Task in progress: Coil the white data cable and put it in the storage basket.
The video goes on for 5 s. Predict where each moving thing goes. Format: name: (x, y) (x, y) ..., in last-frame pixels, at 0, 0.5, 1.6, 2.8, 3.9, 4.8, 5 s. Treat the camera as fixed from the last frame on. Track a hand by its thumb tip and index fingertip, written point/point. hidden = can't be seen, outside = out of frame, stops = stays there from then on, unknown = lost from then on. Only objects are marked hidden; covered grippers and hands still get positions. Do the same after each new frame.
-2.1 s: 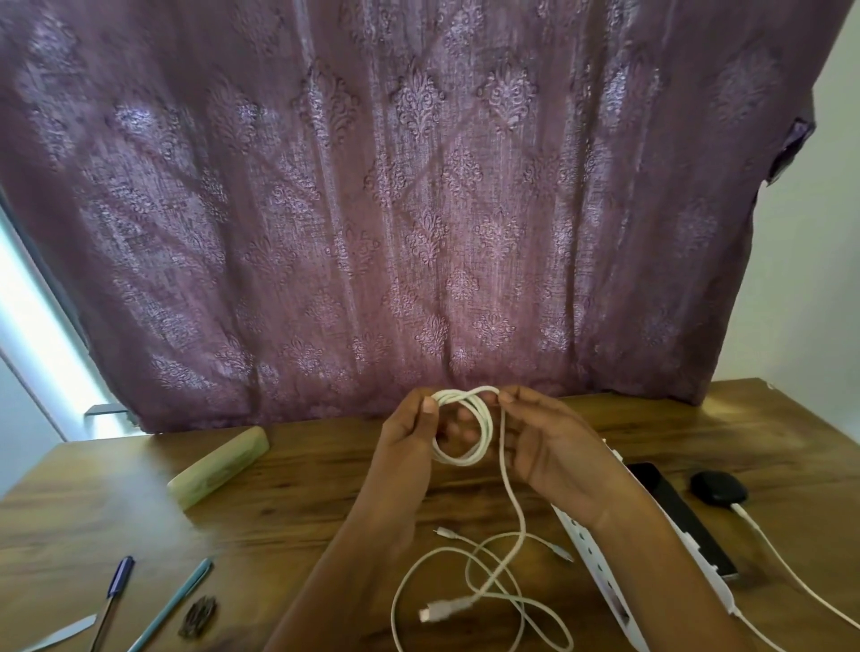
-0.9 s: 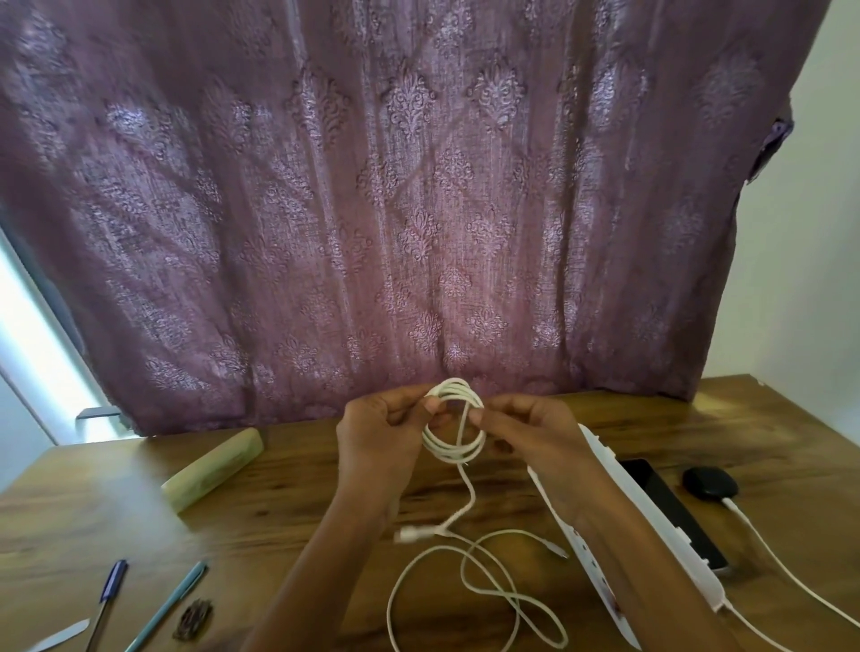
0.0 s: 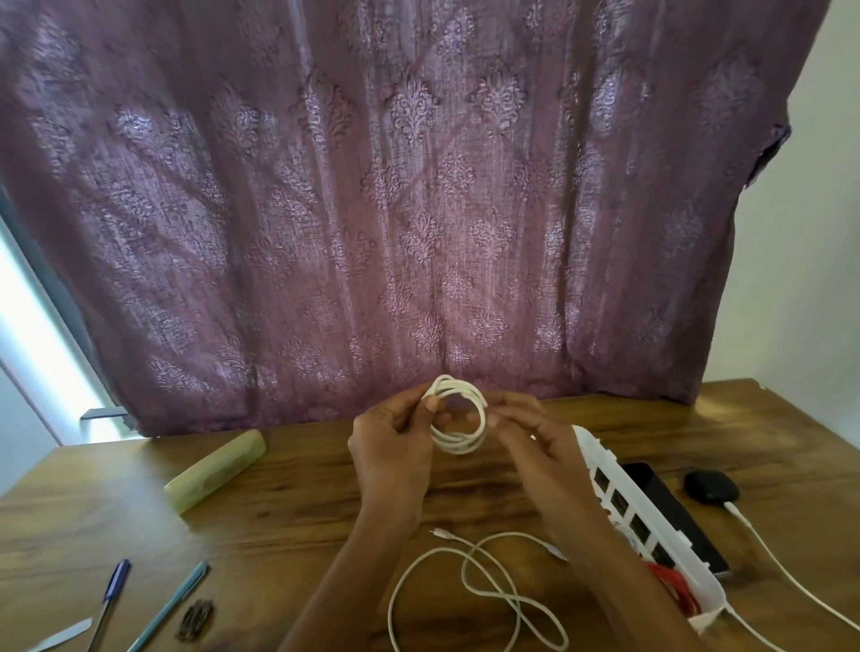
white data cable: (456, 415) (463, 419) (470, 457) (480, 436) (467, 420) (469, 430) (453, 425)
left hand: (433, 398)/(441, 379) (442, 398)/(457, 379) (459, 431)/(482, 431) (457, 410)/(481, 407) (450, 411)/(464, 395) (439, 410)/(455, 387) (423, 407)/(441, 386)
right hand: (480, 421)/(469, 422) (502, 373)/(523, 419) (483, 407)/(475, 410) (495, 408)/(457, 418) (473, 408)/(483, 401) (491, 395)/(499, 441) (494, 399)/(502, 435)

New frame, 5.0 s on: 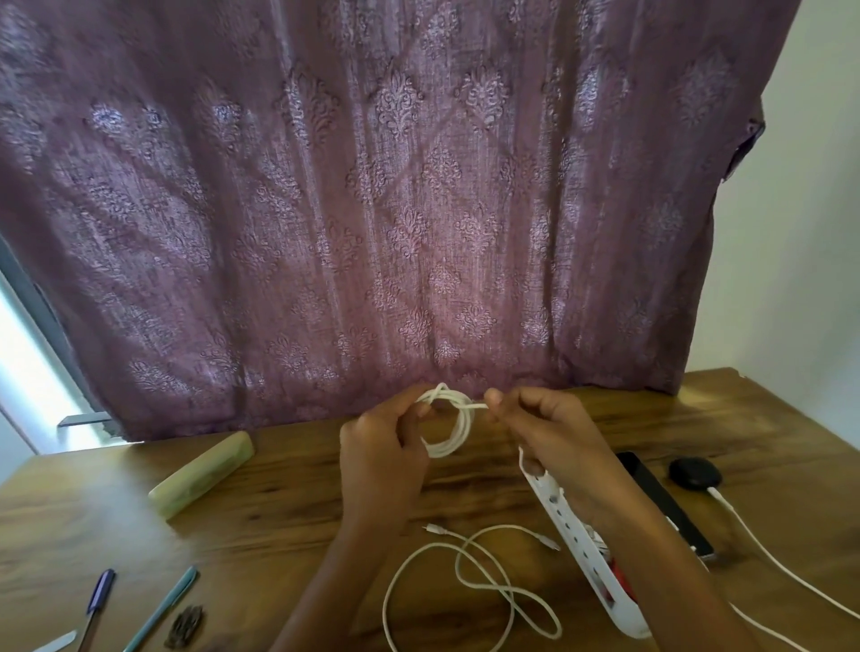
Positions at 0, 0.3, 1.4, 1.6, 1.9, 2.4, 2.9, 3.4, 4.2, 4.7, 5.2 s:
white data cable: (445, 421) (445, 417) (477, 437) (474, 442) (476, 449) (461, 431) (462, 427) (457, 433) (467, 430) (562, 463) (586, 467)
left hand: (415, 403)/(432, 382) (418, 411)/(435, 395) (472, 430)/(483, 402) (465, 440)/(474, 414) (469, 442)/(482, 426) (451, 429)/(462, 416) (457, 427)/(468, 413) (449, 431)/(463, 412) (455, 430)/(474, 425) (549, 461)/(551, 456) (575, 491)/(543, 454)
right hand: (486, 393)/(494, 428) (496, 404)/(485, 409) (476, 413)/(471, 401) (473, 419)/(489, 389) (480, 423)/(485, 405) (470, 432)/(481, 432) (470, 415)/(472, 415) (480, 419)/(479, 441) (504, 437)/(502, 428) (588, 467)/(578, 461) (597, 455)/(585, 450)

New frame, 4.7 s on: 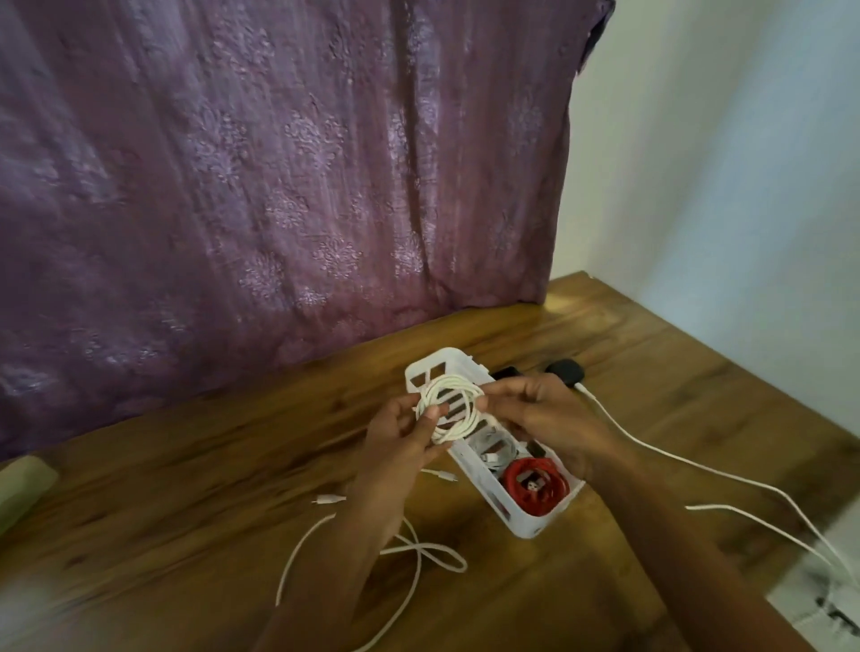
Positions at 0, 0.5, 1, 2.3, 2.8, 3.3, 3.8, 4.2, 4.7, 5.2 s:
white data cable: (450, 407) (472, 398) (457, 410) (467, 427) stops
off-white data cable: (400, 551) (400, 551) (400, 551) (400, 551) (372, 560) (365, 578) (351, 548) (356, 556) (327, 553) (298, 383)
left hand: (437, 405)/(438, 397) (466, 421)/(431, 391) (462, 424)/(426, 389) (389, 434)/(379, 417) (313, 538)/(316, 517) (335, 562)/(333, 499) (294, 482)/(317, 499) (265, 420)/(278, 352) (251, 377)/(228, 321) (300, 395)/(341, 366)
right hand: (476, 403)/(466, 397) (483, 379)/(471, 377) (460, 379)/(443, 380) (446, 391)/(441, 369) (372, 507)/(378, 509) (362, 518)/(355, 524) (432, 338)/(420, 362) (383, 390)/(358, 371) (305, 445)/(289, 434) (312, 311)/(290, 307)

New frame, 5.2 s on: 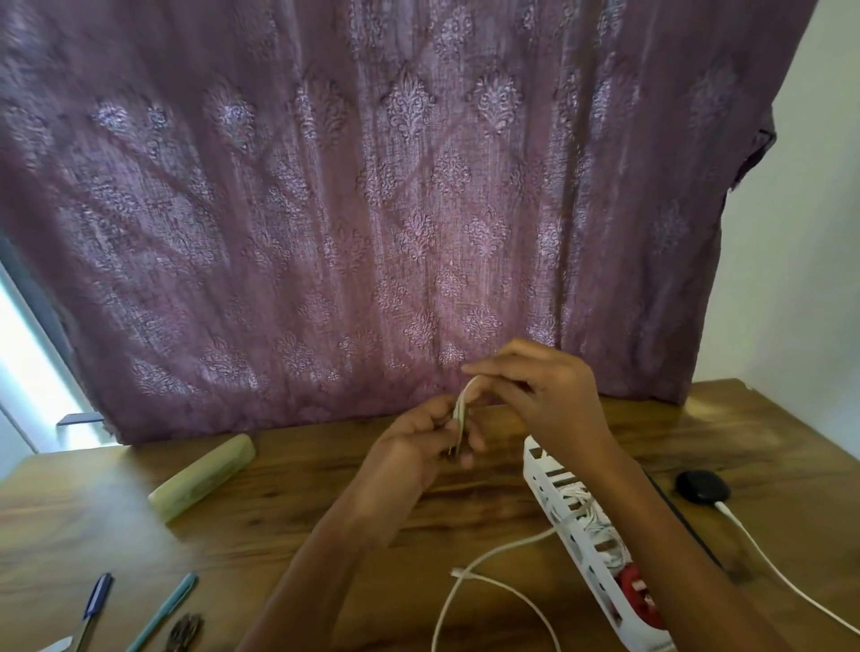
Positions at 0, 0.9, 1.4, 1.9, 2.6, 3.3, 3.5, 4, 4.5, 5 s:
off-white data cable: (462, 417) (401, 365) (447, 398) (468, 408) (391, 383) (463, 417) (454, 411) (397, 384) (442, 439) (457, 441)
left hand: (463, 426)/(492, 412) (400, 350)/(412, 326) (451, 398)/(472, 386) (456, 377)/(494, 394) (397, 380)/(418, 359) (452, 404)/(495, 410) (427, 377)/(477, 396) (403, 384)/(428, 373) (449, 446)/(467, 446) (441, 389)/(486, 431)
right hand: (480, 367)/(462, 361) (434, 453)/(423, 448) (473, 392)/(462, 382) (491, 354)/(471, 360) (437, 484)/(421, 462) (481, 372)/(466, 361) (486, 364)/(472, 366) (439, 476)/(415, 437) (461, 430)/(470, 433) (475, 414)/(465, 403)

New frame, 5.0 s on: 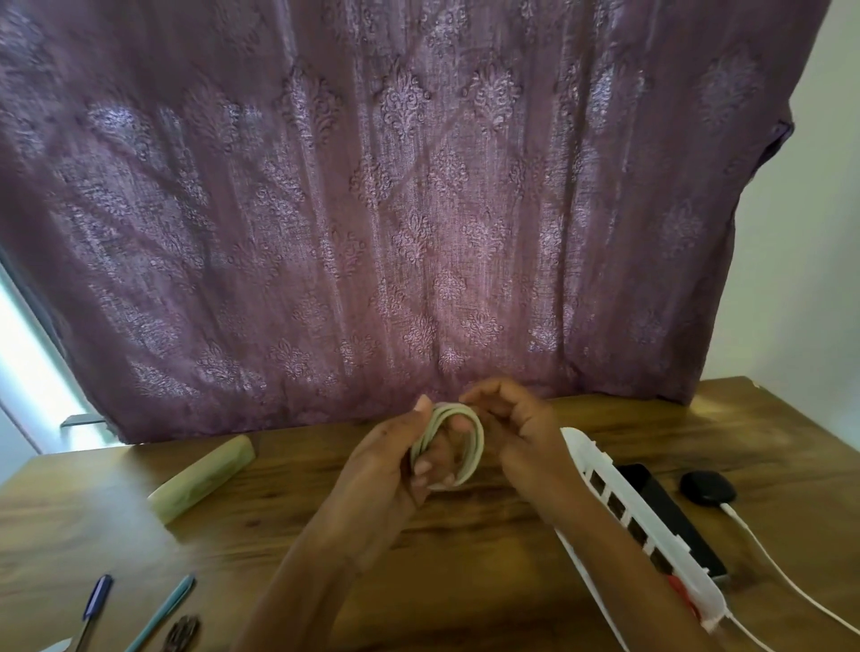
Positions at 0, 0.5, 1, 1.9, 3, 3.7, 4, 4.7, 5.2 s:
off-white data cable: (447, 445) (438, 445) (451, 456) (462, 455) (445, 442) (426, 430) (435, 438) (460, 459) (475, 449)
left hand: (431, 391)/(476, 435) (414, 398)/(449, 433) (431, 413)/(454, 431) (438, 415)/(458, 451) (411, 405)/(438, 417) (398, 398)/(420, 408) (407, 404)/(430, 415) (452, 430)/(471, 423) (460, 416)/(475, 411)
right hand: (469, 416)/(458, 406) (446, 438)/(432, 431) (463, 453)/(433, 453) (473, 433)/(477, 454) (492, 403)/(508, 418) (515, 390)/(506, 402) (478, 395)/(461, 403) (466, 414)/(455, 422) (480, 399)/(476, 404)

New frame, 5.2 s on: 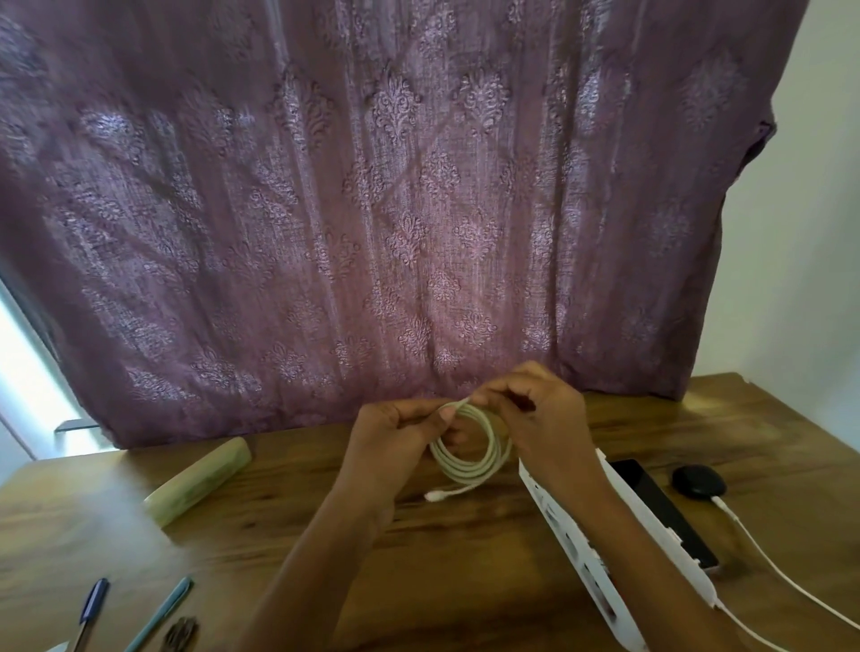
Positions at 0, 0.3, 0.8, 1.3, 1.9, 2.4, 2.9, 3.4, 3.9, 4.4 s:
off-white data cable: (468, 445) (454, 441) (462, 443) (452, 436) (452, 430) (446, 427) (468, 448) (464, 456) (461, 447) (466, 443)
left hand: (452, 413)/(467, 407) (439, 413)/(455, 405) (439, 415)/(451, 405) (426, 403)/(445, 399) (431, 406)/(446, 394) (421, 410)/(433, 394) (457, 460)/(441, 415) (457, 427)/(474, 421) (447, 418)/(462, 407) (450, 414)/(466, 405)
right hand: (472, 396)/(469, 400) (450, 428)/(447, 423) (464, 441)/(466, 407) (456, 440)/(485, 430) (476, 413)/(466, 430) (503, 393)/(500, 407) (490, 417)/(469, 430) (486, 414)/(481, 413) (452, 443)/(451, 432) (470, 436)/(462, 425)

